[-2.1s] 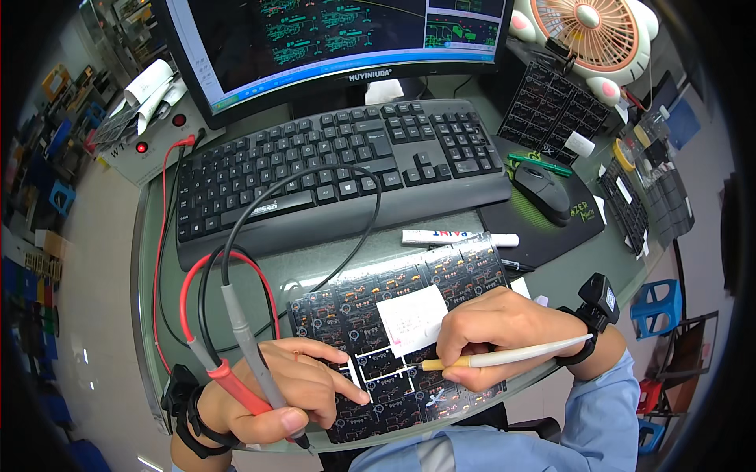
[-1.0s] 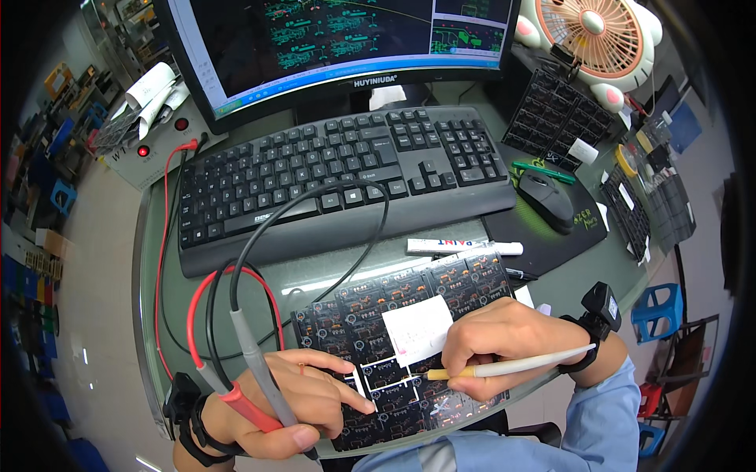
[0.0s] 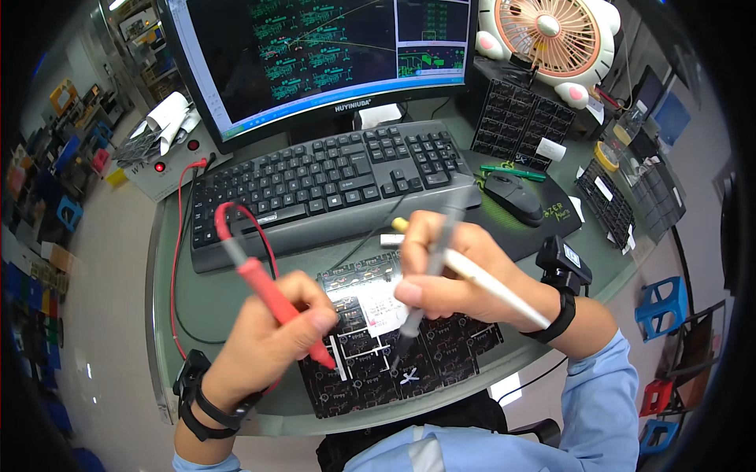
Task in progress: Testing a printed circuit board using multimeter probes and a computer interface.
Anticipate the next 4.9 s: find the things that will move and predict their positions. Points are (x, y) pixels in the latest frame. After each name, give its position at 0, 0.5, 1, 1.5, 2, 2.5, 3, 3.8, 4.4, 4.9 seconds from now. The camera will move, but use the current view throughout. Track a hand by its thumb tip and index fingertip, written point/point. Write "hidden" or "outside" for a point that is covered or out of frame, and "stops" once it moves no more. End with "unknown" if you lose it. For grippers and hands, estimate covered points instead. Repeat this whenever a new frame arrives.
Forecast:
red multimeter probe: (281, 309) (300, 330) (300, 328) (295, 325) (288, 324) (280, 319) (287, 328) (288, 331) (292, 335) (304, 319)
gray multimeter probe: (430, 274) (459, 297) (454, 303) (458, 316) (458, 314) (460, 310) (465, 317) (464, 318) (465, 318) (288, 267)
white craft knife with yellow collar: (472, 273) (459, 307) (451, 310) (453, 328) (451, 325) (452, 320) (453, 324) (453, 325) (454, 325) (428, 315)
left hand: (336, 316)/(326, 323) (350, 344)/(331, 321) (352, 343)/(333, 322) (344, 339)/(323, 322) (338, 335)/(315, 321) (331, 330)/(309, 315) (337, 341)/(315, 325) (343, 341)/(317, 323) (347, 345)/(319, 333) (348, 339)/(347, 301)
right hand: (390, 282)/(409, 274) (408, 331)/(426, 313) (402, 336)/(419, 316) (404, 344)/(418, 327) (403, 343)/(417, 326) (401, 340)/(418, 321) (403, 348)/(421, 325) (403, 347)/(421, 325) (405, 349)/(421, 326) (380, 337)/(382, 298)

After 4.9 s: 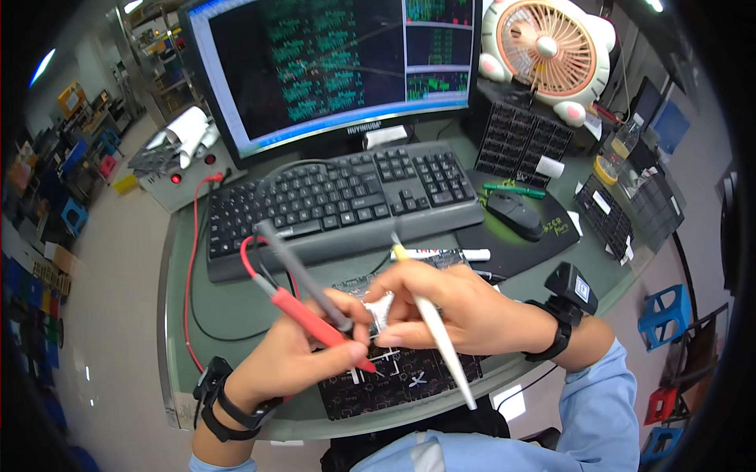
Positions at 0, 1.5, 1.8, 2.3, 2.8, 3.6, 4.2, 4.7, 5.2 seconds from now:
red multimeter probe: (319, 327) (249, 296) (243, 311) (285, 269) (308, 275) (285, 280) (307, 294) (327, 319) (336, 330)
gray multimeter probe: (305, 278) (232, 267) (234, 282) (300, 235) (321, 242) (291, 244) (298, 268) (302, 282) (307, 293)
white craft knife with yellow collar: (433, 322) (553, 306) (484, 345) (469, 255) (446, 261) (435, 273) (429, 273) (430, 277) (432, 279)
black circuit board panel with white markings: (396, 339) (437, 209) (331, 234) (374, 316) (374, 331) (369, 335) (376, 338) (379, 344) (384, 350)
left hand: (360, 345)/(358, 310) (244, 264)/(295, 260) (232, 271)/(291, 265) (311, 255)/(329, 287) (331, 264)/(344, 298) (309, 268)/(326, 299) (335, 285)/(347, 289) (363, 330)/(357, 310) (369, 345)/(362, 322)
right hand: (390, 343)/(392, 308) (516, 280)/(508, 261) (438, 350)/(414, 312) (427, 264)/(415, 238) (407, 280)/(403, 244) (399, 291)/(397, 260) (397, 288)/(394, 256) (398, 291)/(393, 261) (400, 294)/(397, 264)

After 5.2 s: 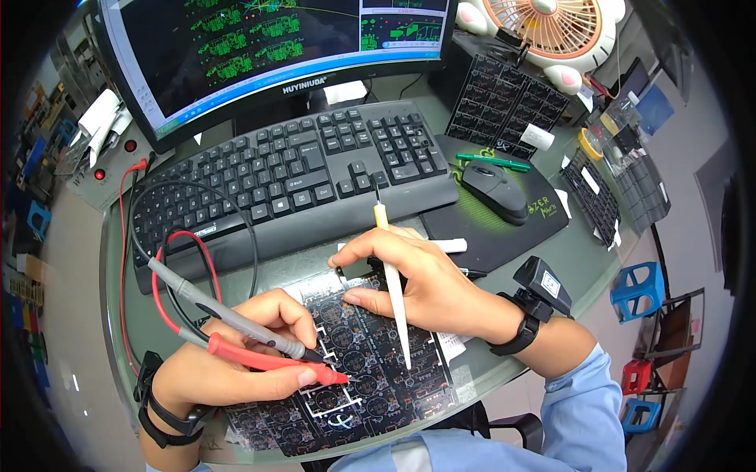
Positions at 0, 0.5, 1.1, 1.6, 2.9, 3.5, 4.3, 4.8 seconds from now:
red multimeter probe: (272, 362) (274, 350) (278, 347) (253, 334) (260, 347) stops
gray multimeter probe: (230, 316) (237, 301) (246, 301) (219, 285) (220, 297) stops
white craft knife with yellow collar: (393, 281) (401, 282) (396, 290) (405, 289) (406, 297) stops
left hand: (316, 378)/(305, 348) (320, 371)/(303, 343) (322, 368)/(310, 336) (295, 350)/(285, 318) (305, 362)/(289, 330) (305, 361)/(287, 326) (304, 358)/(286, 320) (304, 360)/(288, 328)
right hand: (353, 300)/(346, 263) (359, 290)/(355, 260) (358, 308)/(355, 274) (362, 314)/(356, 279) (367, 321)/(354, 289) stops

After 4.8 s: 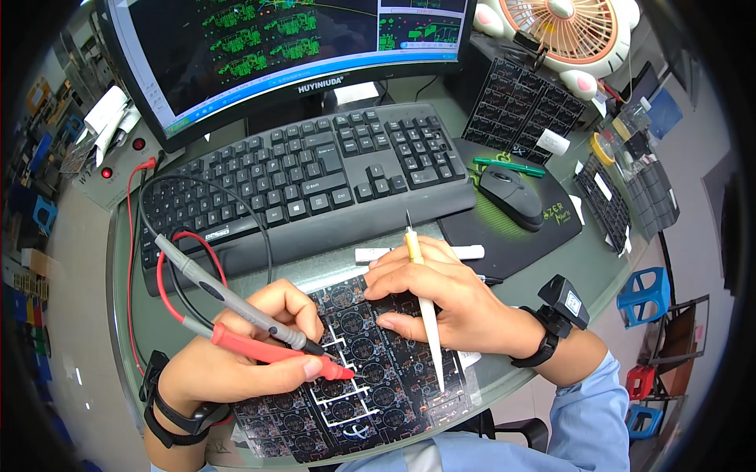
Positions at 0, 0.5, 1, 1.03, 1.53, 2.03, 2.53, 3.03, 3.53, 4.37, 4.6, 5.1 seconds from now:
red multimeter probe: (278, 354) (278, 353) (273, 351) (272, 350) (275, 357) (281, 353) (278, 355) (276, 352) (289, 344) hidden hidden (288, 338)
gray multimeter probe: (236, 302) (237, 302) (235, 295) (234, 294) (232, 303) (236, 298) (230, 304) (232, 299) (243, 286) hidden hidden (247, 283)
white craft knife with yellow collar: (426, 307) (426, 306) (426, 306) (426, 305) (428, 309) (430, 307) (426, 309) (545, 221) (524, 215) (519, 210) stops
left hand: (324, 370)/(308, 337) (322, 369)/(305, 330) (320, 365)/(304, 334) (320, 364)/(303, 333) (320, 371)/(302, 332) (328, 369)/(307, 326) (325, 374)/(302, 330) (323, 363)/(305, 332) (330, 354)/(318, 327) unknown
right hand: (386, 325)/(374, 296) (385, 323)/(376, 295) (387, 323)/(375, 294) (387, 323)/(375, 294) (386, 328)/(373, 296) (388, 325)/(379, 294) (386, 327)/(375, 296) (509, 189)/(504, 173) (494, 220)/(506, 181) (495, 212)/(499, 185) (496, 214)/(499, 185) (497, 212)/(504, 177)

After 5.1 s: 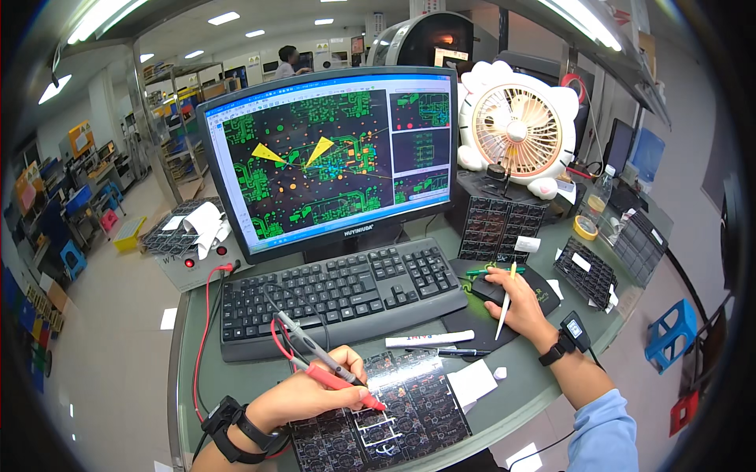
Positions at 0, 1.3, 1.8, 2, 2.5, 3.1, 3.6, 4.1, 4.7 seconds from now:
gray multimeter probe: (318, 350) (310, 361) (304, 365) (303, 364) (306, 362) stops
white craft knife with yellow collar: (507, 300) (462, 354) (469, 357) (470, 358) (473, 359) (472, 370) (474, 401) (476, 409) (475, 415)
right hand: (489, 307)/(491, 279) (431, 357)/(425, 344) (437, 363)/(436, 353) (436, 364)/(435, 353) (438, 369)/(435, 353) (447, 393)/(430, 370) (446, 409)/(436, 403) (447, 421)/(439, 414) (442, 427)/(438, 418)

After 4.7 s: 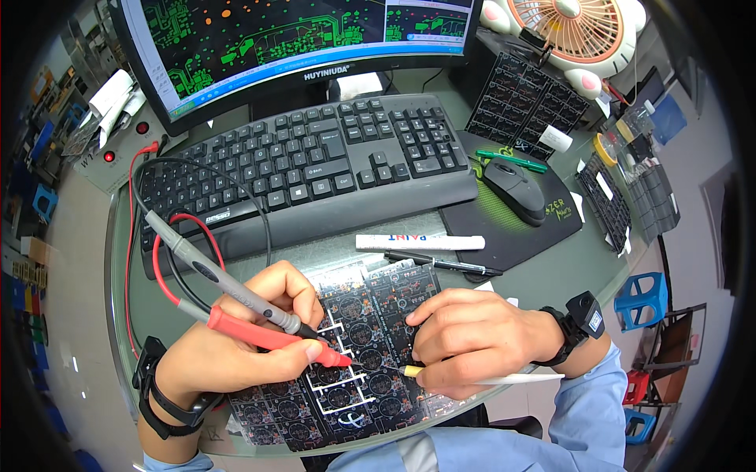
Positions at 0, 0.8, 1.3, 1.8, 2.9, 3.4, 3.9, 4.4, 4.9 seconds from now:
red multimeter probe: (274, 340) (273, 343) (268, 335) (266, 334) hidden (266, 344) (313, 356) (292, 335) (293, 340)
gray multimeter probe: (228, 283) (226, 285) (225, 278) (225, 275) hidden (215, 285) (327, 262) (479, 280) (478, 298)
white craft knife with yellow collar: (478, 378) (470, 379) (470, 379) (470, 378) (482, 376) (482, 371) (455, 310) (490, 294) (476, 308)
right hand: (430, 386)/(427, 377) (433, 382)/(421, 382) (433, 383)/(420, 384) (434, 383)/(421, 383) (442, 389)/(430, 373) (432, 378)/(418, 368) (357, 332)/(349, 298) (429, 312)/(442, 304) (416, 337)/(436, 320)

